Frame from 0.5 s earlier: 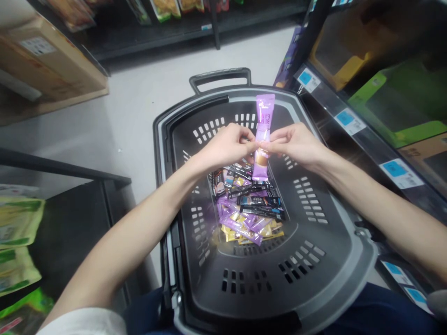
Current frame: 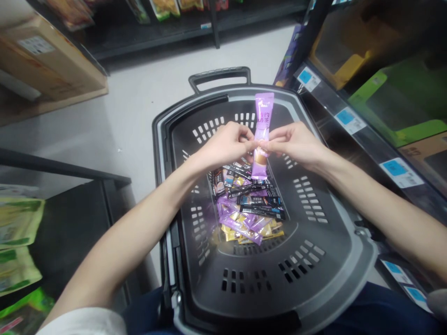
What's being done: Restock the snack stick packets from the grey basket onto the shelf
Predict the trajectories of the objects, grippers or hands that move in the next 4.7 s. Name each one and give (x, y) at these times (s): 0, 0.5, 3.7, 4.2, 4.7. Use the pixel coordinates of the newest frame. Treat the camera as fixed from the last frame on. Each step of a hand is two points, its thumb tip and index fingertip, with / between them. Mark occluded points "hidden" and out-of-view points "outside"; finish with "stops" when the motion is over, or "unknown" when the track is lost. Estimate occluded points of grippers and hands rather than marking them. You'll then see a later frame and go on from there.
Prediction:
purple stick packet: (262, 136) (267, 113) hidden hidden hidden
left hand: (266, 145)/(255, 149) (268, 143)/(258, 135) (252, 147)/(266, 144) (241, 143)/(256, 135) unknown
right hand: (253, 146)/(263, 149) (258, 132)/(266, 133) unknown

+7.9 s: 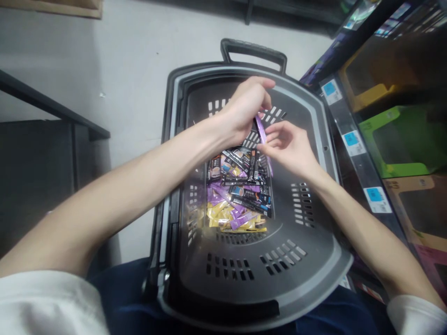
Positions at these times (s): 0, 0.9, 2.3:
purple stick packet: (263, 140) (290, 119) (322, 108)
right hand: (253, 148)/(265, 134) (275, 121)/(282, 120) (316, 102)/(311, 106)

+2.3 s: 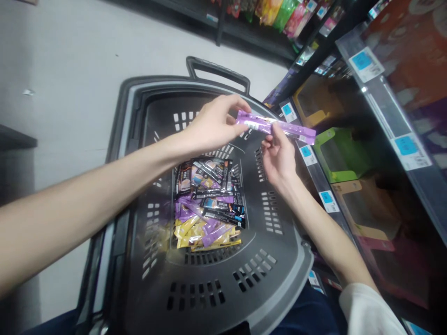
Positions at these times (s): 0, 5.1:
right hand: (273, 121)/(270, 124) (206, 219)/(205, 222)

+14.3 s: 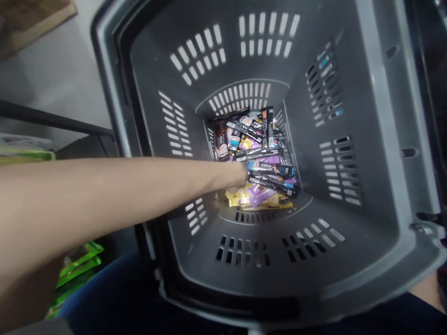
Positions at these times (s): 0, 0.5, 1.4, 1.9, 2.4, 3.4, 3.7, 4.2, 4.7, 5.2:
purple stick packet: hidden hidden (308, 36) (304, 58) (301, 51) (310, 52) (319, 27) (322, 34) (327, 45) (341, 27)

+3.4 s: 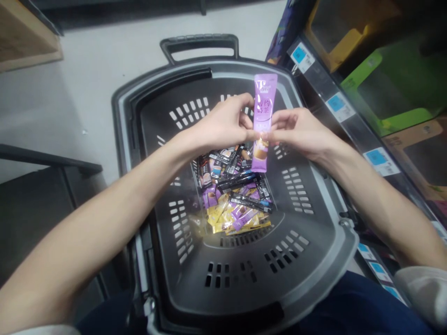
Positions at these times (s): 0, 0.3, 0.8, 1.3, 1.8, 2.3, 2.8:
purple stick packet: (263, 123) (264, 114) (267, 117) (269, 123) (274, 117) (271, 115) (270, 116)
left hand: (262, 142)/(262, 117) (263, 132)/(253, 117) (261, 139)/(266, 120) (265, 118)/(258, 113) (262, 111)/(258, 112) (259, 104)/(256, 116) (258, 114)/(260, 125)
right hand: (257, 141)/(265, 132) (258, 139)/(264, 125) (259, 139)/(271, 125) (259, 139)/(266, 130) (264, 131)/(271, 119) (264, 128)/(268, 121) (264, 129)/(265, 122)

